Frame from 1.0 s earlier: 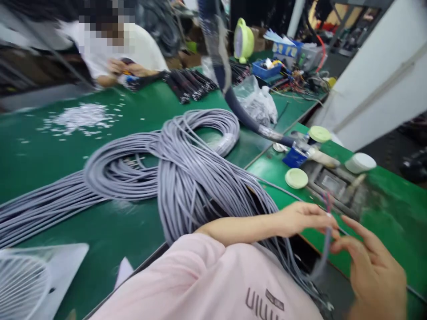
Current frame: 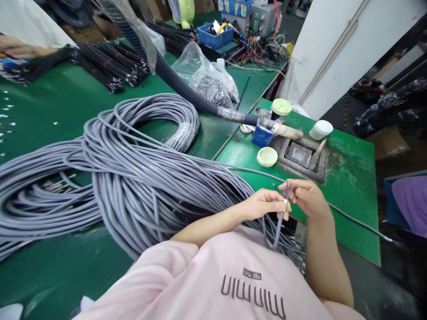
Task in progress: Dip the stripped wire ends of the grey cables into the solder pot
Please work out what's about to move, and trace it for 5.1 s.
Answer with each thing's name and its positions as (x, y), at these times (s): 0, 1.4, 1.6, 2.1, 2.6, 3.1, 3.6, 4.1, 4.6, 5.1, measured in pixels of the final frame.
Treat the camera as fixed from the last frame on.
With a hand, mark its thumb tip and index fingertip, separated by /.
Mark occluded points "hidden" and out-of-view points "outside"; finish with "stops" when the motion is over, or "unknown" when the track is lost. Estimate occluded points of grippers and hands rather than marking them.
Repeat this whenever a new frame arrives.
grey cable with stripped wire ends: (278, 231) (277, 225) (276, 225) (282, 221) (286, 221) (284, 221) (285, 222) (287, 220) (283, 211) (309, 168)
left hand: (287, 207)/(289, 212) (284, 201)/(288, 203) (282, 199)/(287, 202) (286, 198)/(286, 197) (290, 202)/(292, 200) (285, 206)/(288, 204) (285, 207)/(289, 205) (286, 201)/(288, 199) (273, 175)/(278, 178) (277, 195)/(281, 191)
right hand: (295, 190)/(284, 189) (292, 186)/(291, 188) (291, 186)/(290, 188) (298, 185)/(298, 184) (300, 192)/(299, 190) (293, 187)/(292, 185) (287, 185)/(287, 186) (310, 176)/(311, 182) (275, 194)/(270, 186) (286, 140)/(281, 142)

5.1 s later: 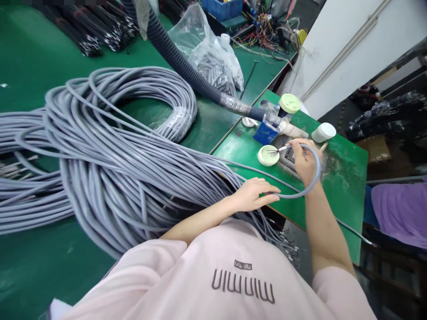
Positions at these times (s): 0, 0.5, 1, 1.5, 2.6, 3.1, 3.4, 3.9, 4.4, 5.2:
grey cable with stripped wire ends: (316, 176) (305, 171) (306, 172) (323, 173) (313, 213) (282, 246) (283, 249) (282, 249) (281, 247) (296, 243)
left hand: (279, 200)/(282, 195) (277, 197)/(280, 192) (277, 196)/(279, 191) (275, 191)/(279, 180) (281, 192)/(287, 190) (288, 204)/(288, 212) (287, 208)/(289, 213) (287, 206)/(290, 212) (286, 204)/(290, 211) (305, 215)/(283, 218)
right hand: (295, 143)/(289, 143) (282, 140)/(278, 141) (287, 141)/(281, 143) (328, 150)/(322, 149) (306, 182)/(302, 174) (282, 230)/(271, 224) (281, 234)/(270, 229) (282, 232)/(271, 227) (281, 232)/(271, 225) (295, 222)/(288, 233)

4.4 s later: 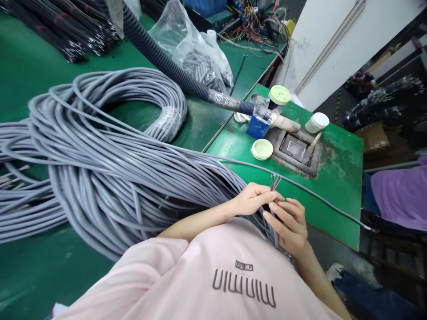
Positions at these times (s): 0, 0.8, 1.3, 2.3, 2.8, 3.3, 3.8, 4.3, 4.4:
grey cable with stripped wire ends: (276, 236) (291, 232) (294, 233) (297, 232) (304, 230) (301, 205) (311, 214) (310, 212) (309, 209)
left hand: (278, 194)/(284, 201) (298, 203)/(277, 208) (304, 207)/(283, 210) (299, 201)/(293, 205) (300, 200)/(293, 198) (302, 202)/(293, 201) (309, 212)/(300, 208) (300, 203)/(294, 200) (300, 203)/(294, 199)
right hand: (276, 222)/(264, 216) (289, 211)/(283, 223) (295, 212)/(288, 221) (299, 211)/(290, 218) (300, 209)/(294, 207) (300, 207)/(299, 207) (313, 217)/(308, 213) (311, 211)/(306, 209) (308, 209)/(304, 207)

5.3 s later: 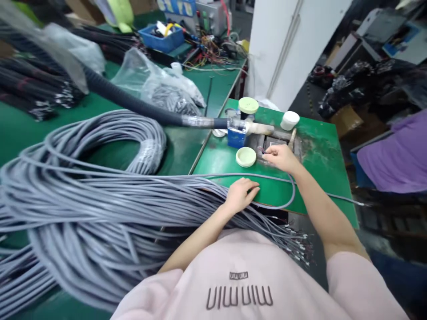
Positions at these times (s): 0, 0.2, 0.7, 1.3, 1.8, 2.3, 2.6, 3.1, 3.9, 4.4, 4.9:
grey cable with stripped wire ends: (292, 196) (286, 192) (284, 188) (296, 177) (294, 176) (294, 177) (307, 187) hidden hidden hidden hidden
grey cable with stripped wire ends: (280, 180) (280, 180) (280, 180) (280, 180) (280, 180) (280, 180) (280, 180) (312, 188) (307, 197) (302, 240) (298, 238)
left hand: (260, 189)/(261, 187) (262, 191)/(262, 190) (261, 191)/(261, 189) (261, 190)/(261, 189) (261, 190)/(261, 189) (261, 190)/(261, 188) (261, 190)/(261, 189) (275, 186)/(275, 180) (291, 210)/(289, 205) (300, 217)/(298, 219) (288, 199)/(283, 199)
right hand: (264, 157)/(267, 160) (253, 154)/(256, 157) (251, 156)/(253, 158) (279, 147)/(287, 149) (279, 149)/(285, 150) (281, 148)/(286, 150) (309, 155)/(310, 161) (327, 255)/(335, 274) (308, 215)/(300, 208) (294, 230)/(285, 239) (286, 216)/(280, 224)

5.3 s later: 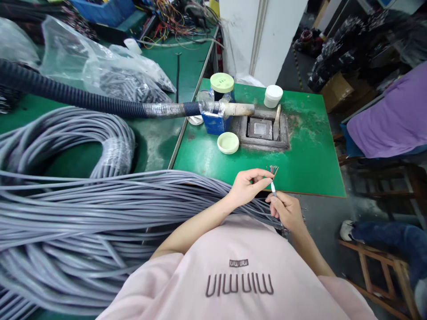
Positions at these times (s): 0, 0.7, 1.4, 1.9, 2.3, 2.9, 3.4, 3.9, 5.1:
grey cable with stripped wire ends: (277, 203) (275, 197) (273, 197) (271, 193) (271, 192) (271, 193) (271, 192) (281, 223) (278, 196)
left hand: (272, 180)/(273, 179) (274, 177)/(269, 177) (267, 176)/(264, 178) (270, 183)/(270, 178) (270, 183)/(270, 176) (268, 177)/(266, 174) (271, 177)/(268, 175) (275, 194)/(276, 193) (255, 174)/(253, 169)
right hand: (272, 197)/(267, 204) (271, 195)/(267, 203) (270, 197)/(265, 204) (267, 194)/(268, 204) (267, 194)/(270, 203) (267, 193)/(267, 199) (266, 192)/(269, 200) (277, 182)/(269, 190) (263, 166)/(265, 173)

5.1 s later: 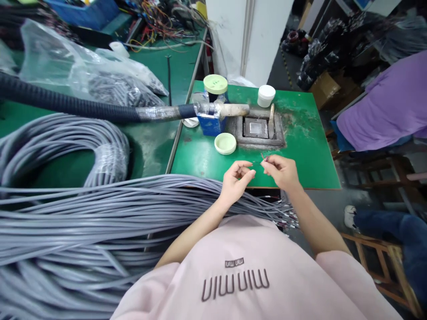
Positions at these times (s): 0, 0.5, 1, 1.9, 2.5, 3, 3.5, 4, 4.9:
grey cable with stripped wire ends: (279, 191) (277, 186) (275, 182) (292, 169) (290, 167) (279, 171) (271, 184) (270, 188) (278, 185)
left hand: (255, 172)/(252, 167) (249, 173)/(249, 173) (248, 173)/(248, 173) (249, 173)/(249, 174) (250, 173)/(249, 174) (249, 173)/(249, 171) (251, 170)/(249, 153) (252, 175)/(255, 168) (262, 164)/(262, 162)
right hand: (262, 163)/(265, 170) (232, 138)/(235, 143) (225, 138)/(229, 140) (266, 127)/(268, 129) (262, 127)/(265, 128) (238, 130)/(246, 133) (233, 138)/(242, 144) (236, 143)/(246, 150) (267, 170)/(262, 169)

